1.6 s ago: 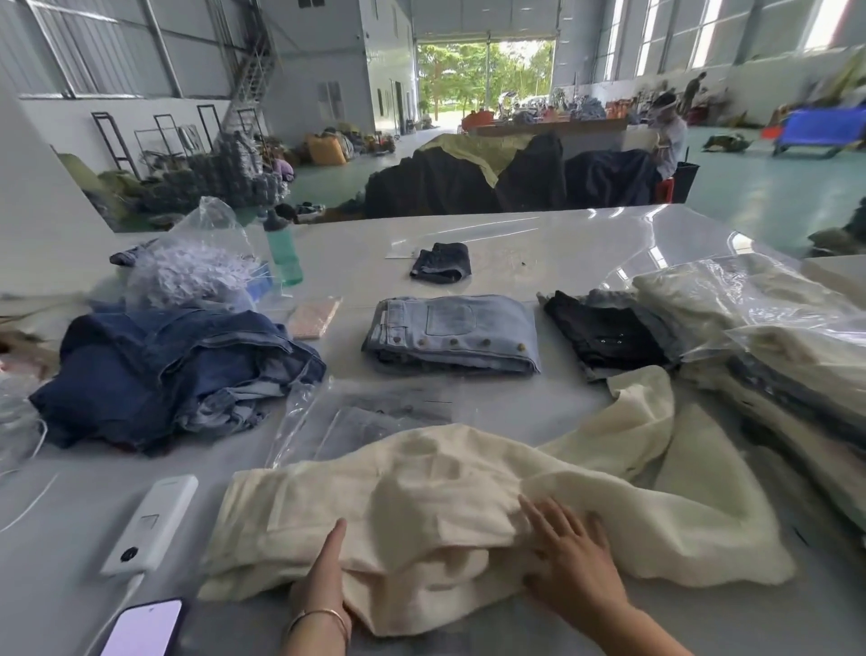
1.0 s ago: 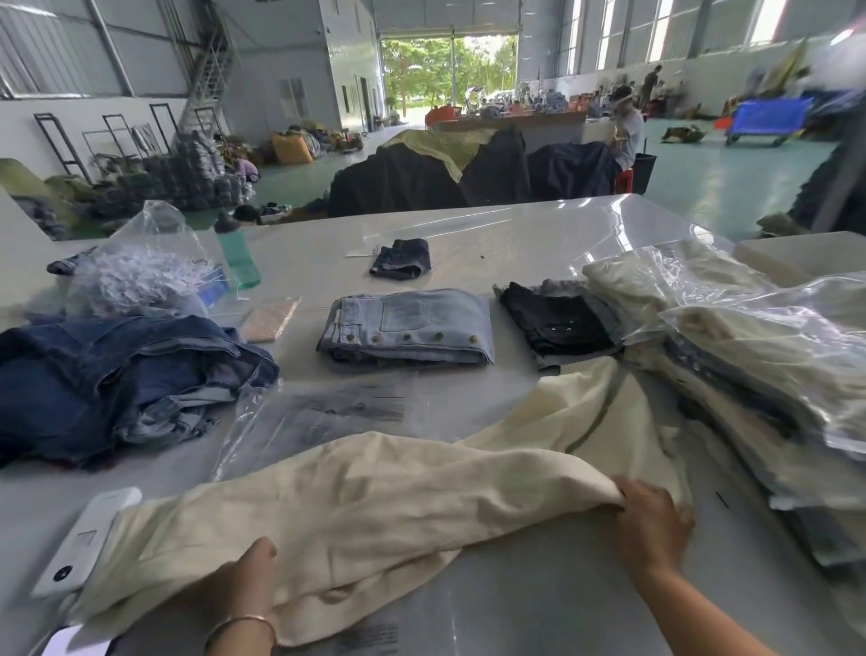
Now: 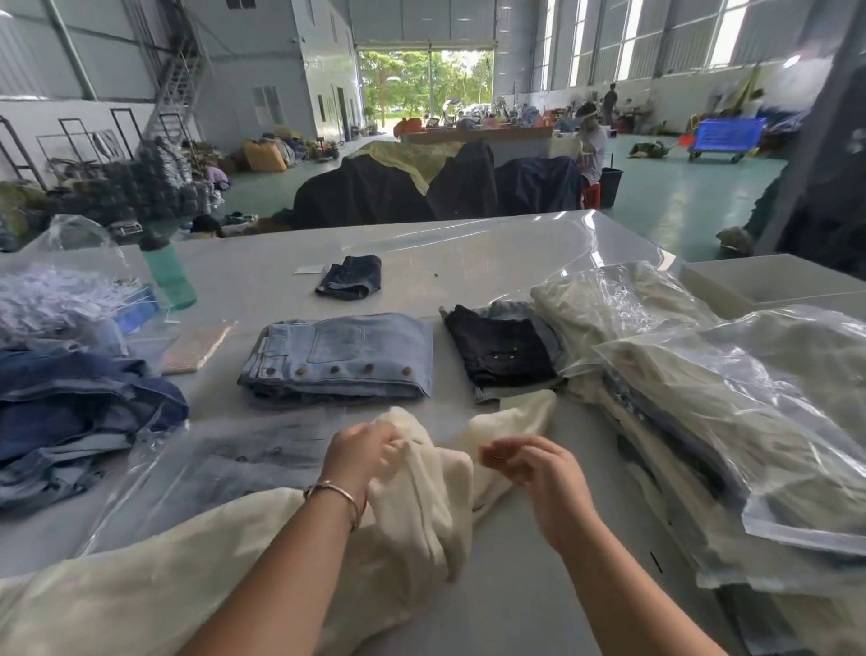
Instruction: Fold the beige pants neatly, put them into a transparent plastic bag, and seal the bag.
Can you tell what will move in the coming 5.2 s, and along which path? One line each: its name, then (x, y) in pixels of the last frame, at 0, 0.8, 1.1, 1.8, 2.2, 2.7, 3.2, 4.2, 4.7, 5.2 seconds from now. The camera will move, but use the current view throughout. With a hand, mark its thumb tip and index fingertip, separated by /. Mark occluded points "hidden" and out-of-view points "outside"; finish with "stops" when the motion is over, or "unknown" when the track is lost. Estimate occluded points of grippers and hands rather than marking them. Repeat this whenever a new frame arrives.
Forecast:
beige pants: (365, 555) (345, 603) outside outside outside outside outside outside outside outside
left hand: (403, 430)/(397, 438) (347, 308)/(349, 307) (592, 405)/(507, 440) (471, 476)/(447, 475) outside outside outside (628, 598)/(651, 537) outside outside
right hand: (507, 471)/(485, 453) (561, 522)/(566, 506) outside/(653, 609) outside outside outside outside outside outside outside

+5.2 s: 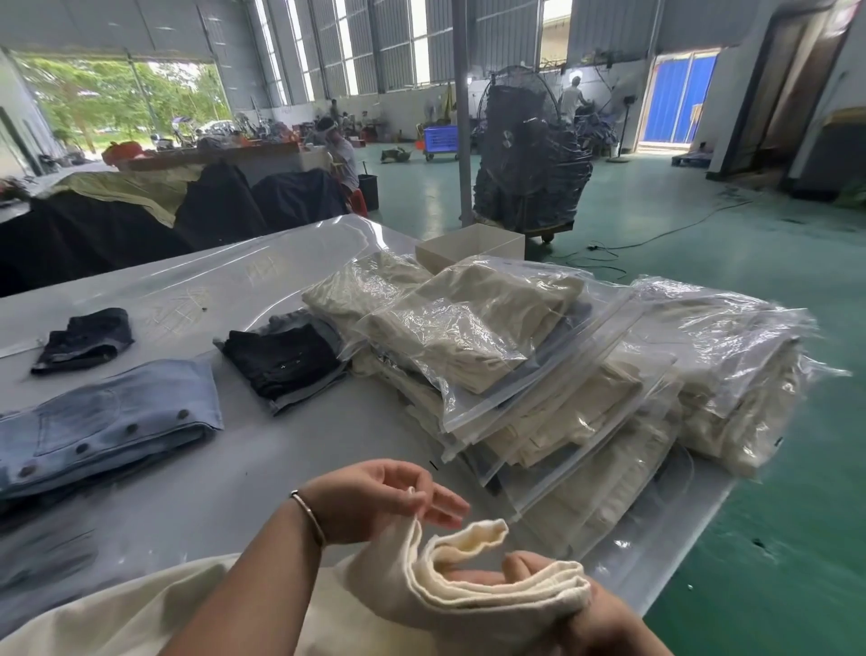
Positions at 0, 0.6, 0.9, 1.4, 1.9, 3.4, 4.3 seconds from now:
beige pants: (379, 609) (414, 531) (323, 466) (315, 405) (290, 530) (252, 606) (252, 615)
left hand: (441, 504)/(434, 509) (376, 367)/(366, 384) (238, 201)/(229, 233) (280, 213)/(223, 165) (258, 618)/(246, 588) (378, 619)/(352, 586) (366, 642)/outside
right hand: (545, 615)/(524, 601) (505, 479)/(487, 457) (455, 331)/(455, 330) (432, 262)/(428, 260) (456, 332)/(450, 327) (450, 329)/(452, 323) (450, 340)/(455, 314)

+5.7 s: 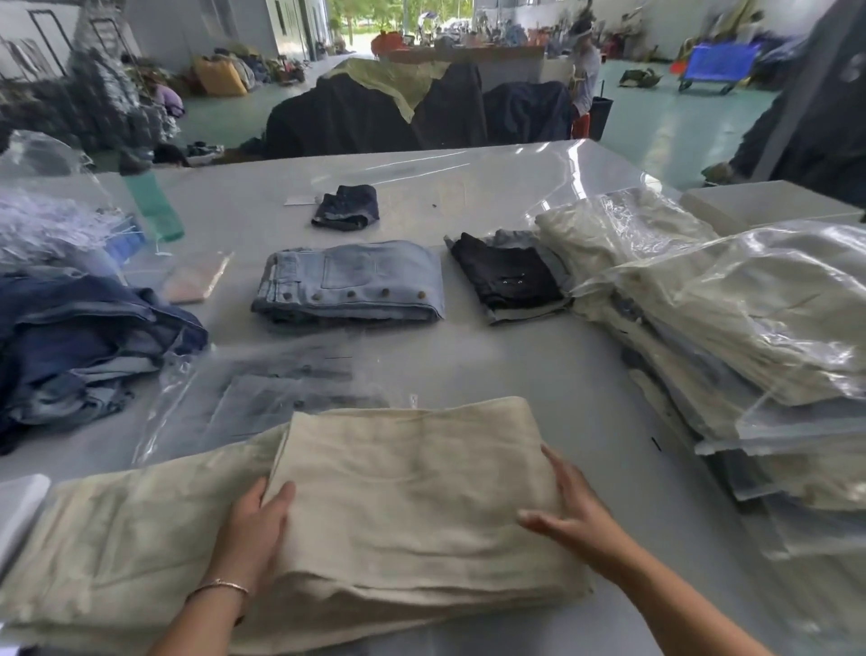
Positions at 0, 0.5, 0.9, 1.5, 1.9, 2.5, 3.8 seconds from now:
beige pants: (345, 521) (340, 520) (413, 500) (437, 495) (449, 480) (439, 491) (454, 495)
left hand: (290, 485)/(290, 486) (278, 509)/(263, 506) (337, 523)/(335, 529) (396, 544)/(375, 490) (387, 402)/(374, 409) (410, 483)/(405, 446) (223, 541)/(214, 555)
right hand: (512, 515)/(539, 447) (517, 472)/(518, 477) (598, 418)/(595, 420) (542, 442)/(550, 445) (538, 404)/(550, 379) (484, 467)/(488, 426) (458, 611)/(418, 586)

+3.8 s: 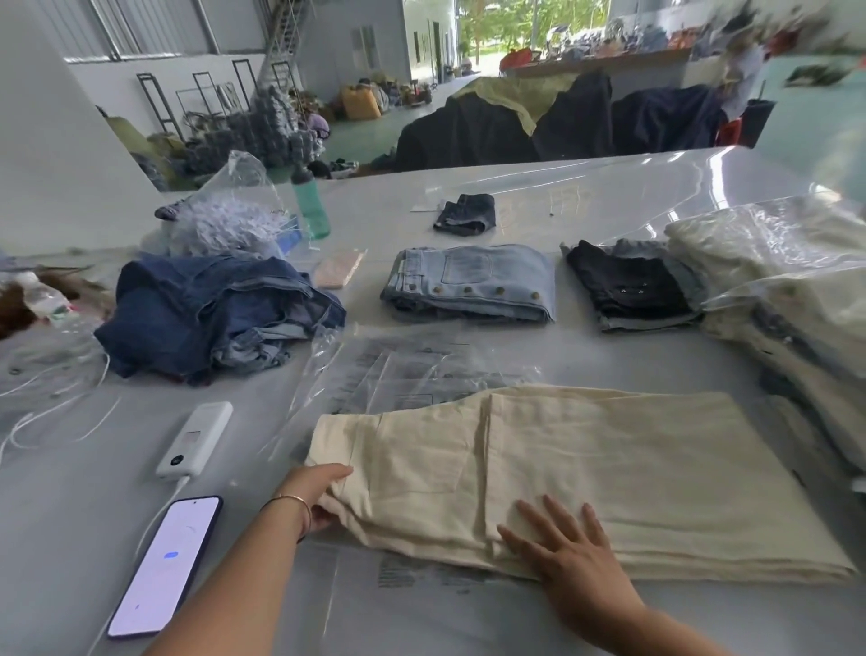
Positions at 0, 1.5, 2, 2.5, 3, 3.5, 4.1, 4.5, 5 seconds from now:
beige pants: (555, 480) (676, 476) (677, 470) (663, 475) (686, 482) (694, 498) (683, 455) (749, 483) (761, 580)
transparent plastic bag: (433, 379) (433, 379) (433, 379) (433, 379) (433, 379) (433, 379) (474, 470) (466, 447) (488, 463)
left hand: (352, 475)/(345, 485) (618, 469)/(598, 425) (607, 426)/(588, 386) (610, 485)/(557, 438) (605, 486)/(561, 488) (557, 582)/(523, 561) (504, 595)/(493, 600) (494, 545)/(493, 531) (533, 604)/(521, 597)
right hand: (551, 585)/(513, 556) (772, 423)/(760, 390) (651, 455)/(654, 430) (636, 444)/(627, 377) (684, 477)/(683, 448) (699, 595)/(694, 507) (662, 466)/(685, 445) (702, 449)/(751, 442) (712, 536)/(754, 523)

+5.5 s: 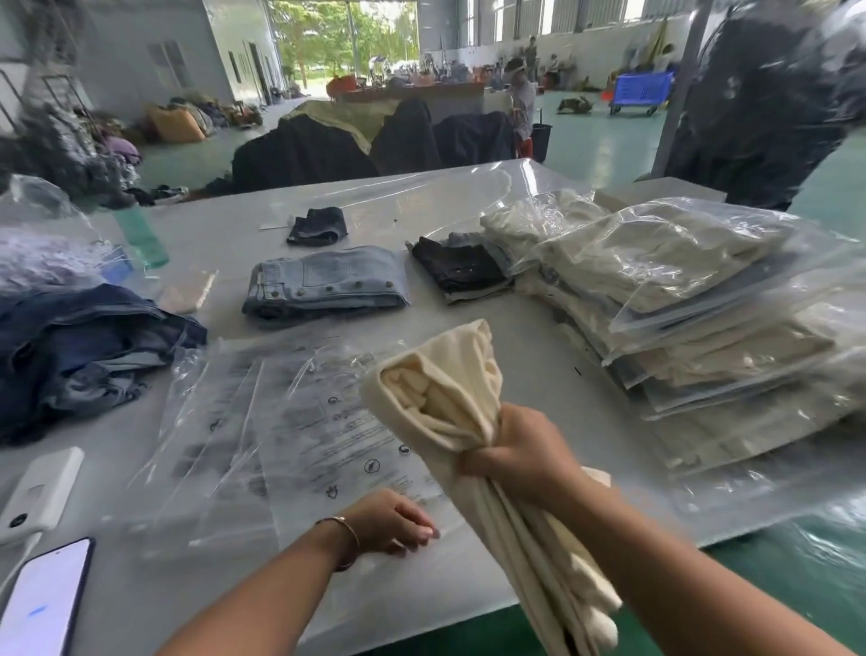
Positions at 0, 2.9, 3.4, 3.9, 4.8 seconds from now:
beige pants: (487, 473) hidden hidden (413, 400) (404, 386)
transparent plastic bag: (352, 453) (435, 351) (423, 394) (415, 404) (413, 404)
left hand: (428, 536)/(436, 537) (358, 446)/(361, 423) (366, 466)/(368, 408) (352, 476)/(342, 474) (321, 499)/(341, 458)

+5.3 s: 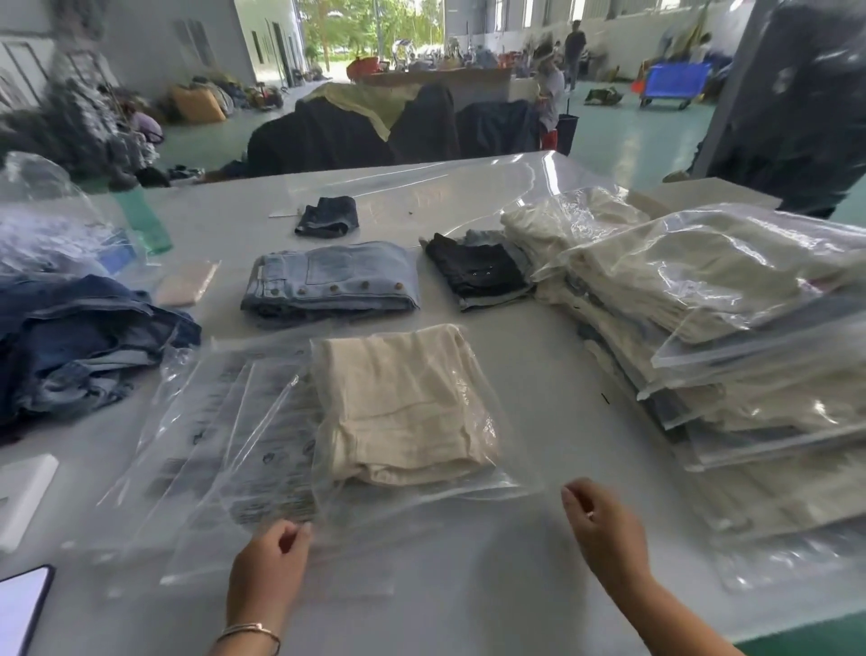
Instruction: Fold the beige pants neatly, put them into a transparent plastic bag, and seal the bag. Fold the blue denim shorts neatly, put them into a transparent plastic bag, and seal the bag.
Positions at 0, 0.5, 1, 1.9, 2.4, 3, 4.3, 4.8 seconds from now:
beige pants: (406, 406) (406, 406) (406, 406) (406, 406) (404, 409) (535, 255) (647, 225) hidden
transparent plastic bag: (413, 426) (420, 429) (410, 433) (398, 437) (407, 420) (543, 267) (647, 234) hidden
left hand: (308, 531)/(305, 545) (303, 545)/(308, 546) (314, 553)/(312, 560) (282, 538)/(283, 554) (337, 457)/(311, 467) (462, 277)/(483, 280) (406, 388)/(415, 388) (280, 368)/(287, 363)
right hand: (562, 497)/(563, 503) (549, 471)/(559, 478) (308, 568)/(310, 590) (494, 486)/(490, 498) (479, 428)/(508, 438) (591, 247)/(603, 250) (422, 346)/(415, 336) (344, 297)/(346, 256)

